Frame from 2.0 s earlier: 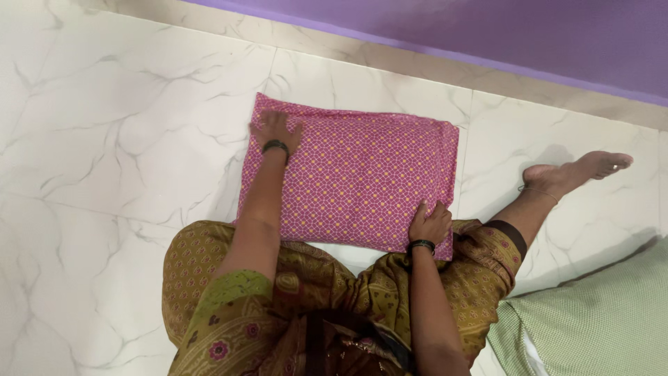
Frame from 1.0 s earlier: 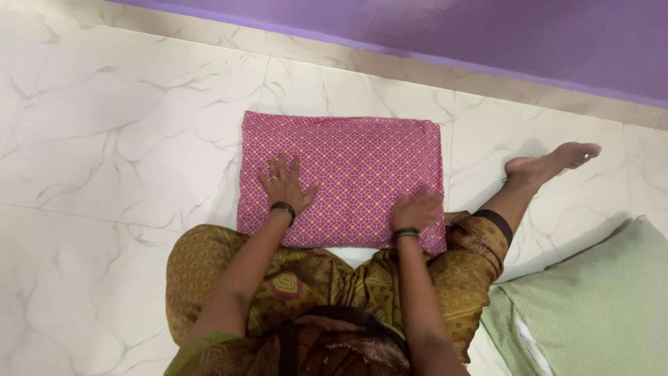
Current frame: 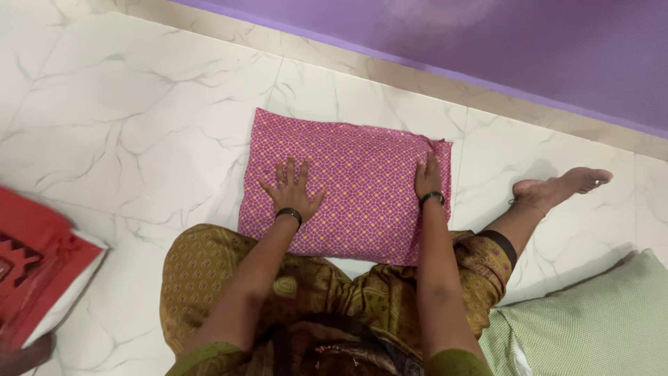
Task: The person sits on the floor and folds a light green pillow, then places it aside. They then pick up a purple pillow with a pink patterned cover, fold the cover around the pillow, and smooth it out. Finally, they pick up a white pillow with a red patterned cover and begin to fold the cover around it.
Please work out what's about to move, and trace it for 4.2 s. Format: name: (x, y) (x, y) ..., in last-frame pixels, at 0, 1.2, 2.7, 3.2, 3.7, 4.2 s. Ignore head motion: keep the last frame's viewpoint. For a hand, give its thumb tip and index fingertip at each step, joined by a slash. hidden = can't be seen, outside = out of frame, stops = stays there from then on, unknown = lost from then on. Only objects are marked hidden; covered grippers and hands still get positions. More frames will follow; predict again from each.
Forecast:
left hand: (323, 190)/(305, 162) (326, 251)/(339, 202) (320, 189)/(310, 160) (319, 196)/(309, 165) (318, 199)/(305, 167) (321, 206)/(303, 168)
right hand: (420, 160)/(431, 150) (352, 250)/(367, 205) (336, 199)/(340, 179) (424, 179)/(442, 175) (325, 168)/(329, 148) (409, 143)/(425, 135)

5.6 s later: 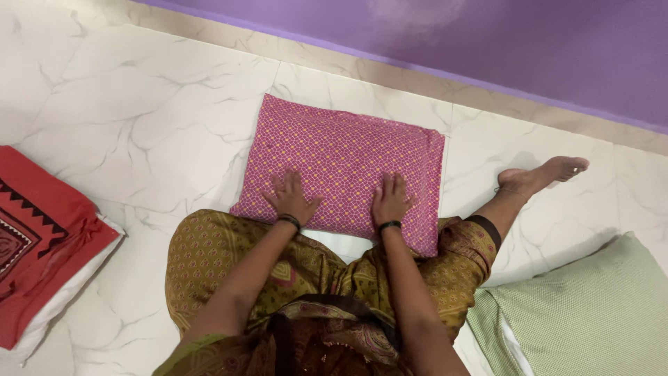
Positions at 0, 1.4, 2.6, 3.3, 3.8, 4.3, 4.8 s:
left hand: (323, 198)/(299, 171) (277, 179)/(244, 174) (325, 199)/(315, 170) (326, 198)/(316, 170) (328, 196)/(319, 169) (306, 140)/(290, 118) (289, 120)/(257, 112)
right hand: (381, 189)/(391, 175) (379, 190)/(387, 175) (328, 175)/(332, 154) (404, 142)/(420, 136) (382, 183)/(397, 169) stops

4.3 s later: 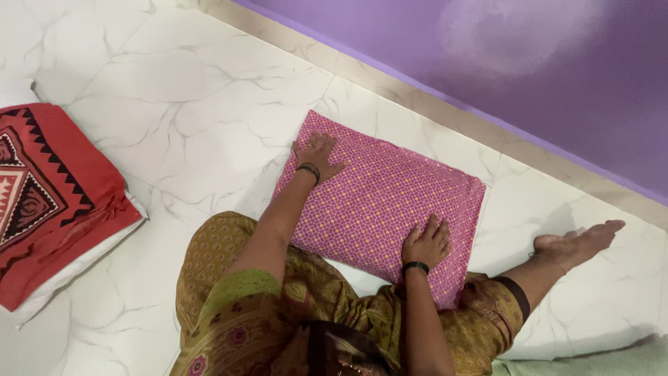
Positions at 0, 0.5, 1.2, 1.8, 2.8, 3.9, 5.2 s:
left hand: (347, 166)/(333, 140) (332, 141)/(302, 126) (302, 224)/(274, 218) (310, 199)/(289, 175) (304, 199)/(290, 184) (335, 235)/(337, 192) (333, 238)/(332, 193)
right hand: (418, 226)/(436, 216) (418, 228)/(436, 215) (421, 229)/(438, 215) (350, 230)/(373, 209) (421, 273)/(428, 237) (426, 214)/(449, 203) (441, 197)/(465, 194)

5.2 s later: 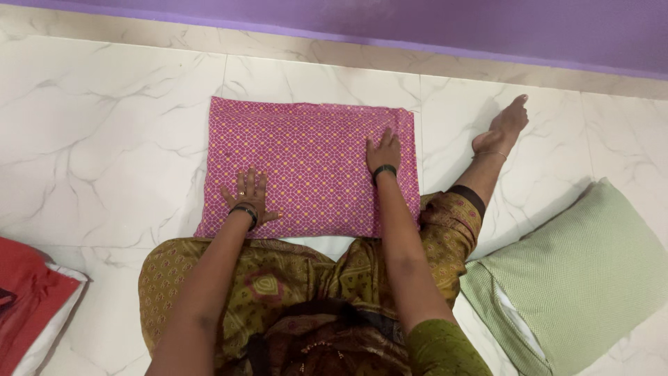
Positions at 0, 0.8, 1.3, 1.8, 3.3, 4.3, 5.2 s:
pink patterned pillow: (310, 170) (310, 170) (310, 170) (310, 170) (309, 168) (301, 180) (296, 174)
left hand: (279, 216)/(263, 174) (283, 212)/(267, 169) (287, 210)/(268, 169) (284, 214)/(266, 173) (289, 208)/(268, 171) (266, 190)/(240, 166) (213, 102)/(208, 125)
right hand: (369, 139)/(391, 128) (287, 205)/(300, 177) (368, 176)/(387, 161) (275, 181)/(278, 155) (405, 170)/(399, 167) (373, 206)/(386, 215) (397, 154)/(388, 156)

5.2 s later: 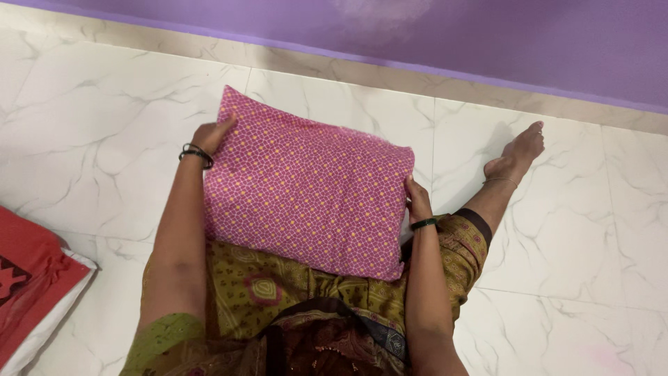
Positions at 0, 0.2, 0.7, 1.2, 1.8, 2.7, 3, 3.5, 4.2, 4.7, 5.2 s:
pink patterned pillow: (307, 190) (304, 192) (300, 197) (295, 205) (299, 207) (302, 206) (291, 207) (519, 256) (594, 335) (587, 361) (587, 361)
red patterned pillow cover: (28, 274) (28, 274) (28, 274) (28, 274) (28, 274) (28, 274) (28, 274) (28, 274) (28, 274) (28, 274) outside
left hand: (233, 117)/(226, 138) (223, 105)/(215, 130) (194, 126)/(195, 137) (181, 146)/(194, 151) (231, 182)/(202, 185) (223, 183)/(204, 175) (213, 176)/(192, 181) (233, 179)/(233, 182) (245, 198)/(241, 202) (51, 258)/(85, 247) (59, 231)/(81, 236)
right hand: (409, 177)/(399, 178) (404, 178)/(417, 164) (420, 180)/(419, 160) (418, 176)/(406, 175) (381, 190)/(390, 190) (375, 209)/(366, 207) (358, 221)/(349, 213) (480, 212)/(468, 195) (510, 235)/(513, 236) (449, 233)/(446, 232) (432, 229)/(428, 225)

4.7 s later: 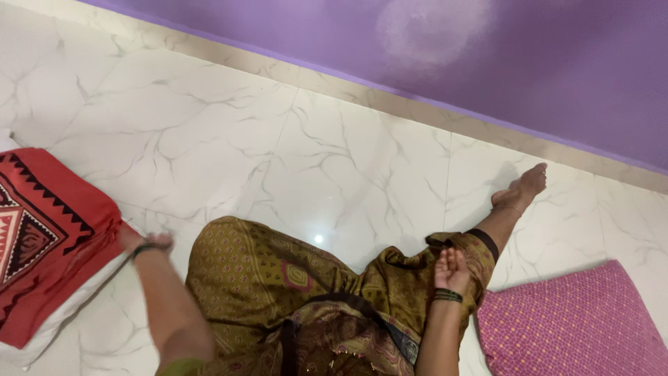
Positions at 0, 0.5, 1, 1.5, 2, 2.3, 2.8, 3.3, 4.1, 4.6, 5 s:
red patterned pillow cover: (44, 236) (59, 212) (287, 152) (377, 197) (382, 197) (378, 203) (375, 203) (368, 206) (341, 191) (376, 165) (371, 172)
white pillow: (75, 301) (88, 277) (274, 146) (367, 189) (378, 189) (375, 197) (376, 203) stops
left hand: (115, 219)/(139, 217) (125, 198)/(138, 206) (322, 192)/(336, 218) (352, 249)/(355, 239) (328, 235)/(309, 210) (323, 255)/(315, 228) (327, 222)/(327, 212) (315, 223)/(315, 209) (287, 182)/(291, 175) (376, 282)/(375, 259) (323, 216)/(322, 203)
right hand: (461, 250)/(458, 250) (446, 244)/(442, 242) (436, 245)/(430, 242) (417, 241)/(427, 240) (431, 248)/(434, 247) (425, 250)/(436, 247) (375, 230)/(388, 214) (362, 240)/(363, 233) (414, 182)/(410, 171) (499, 156)/(520, 146) (398, 235)/(413, 227)

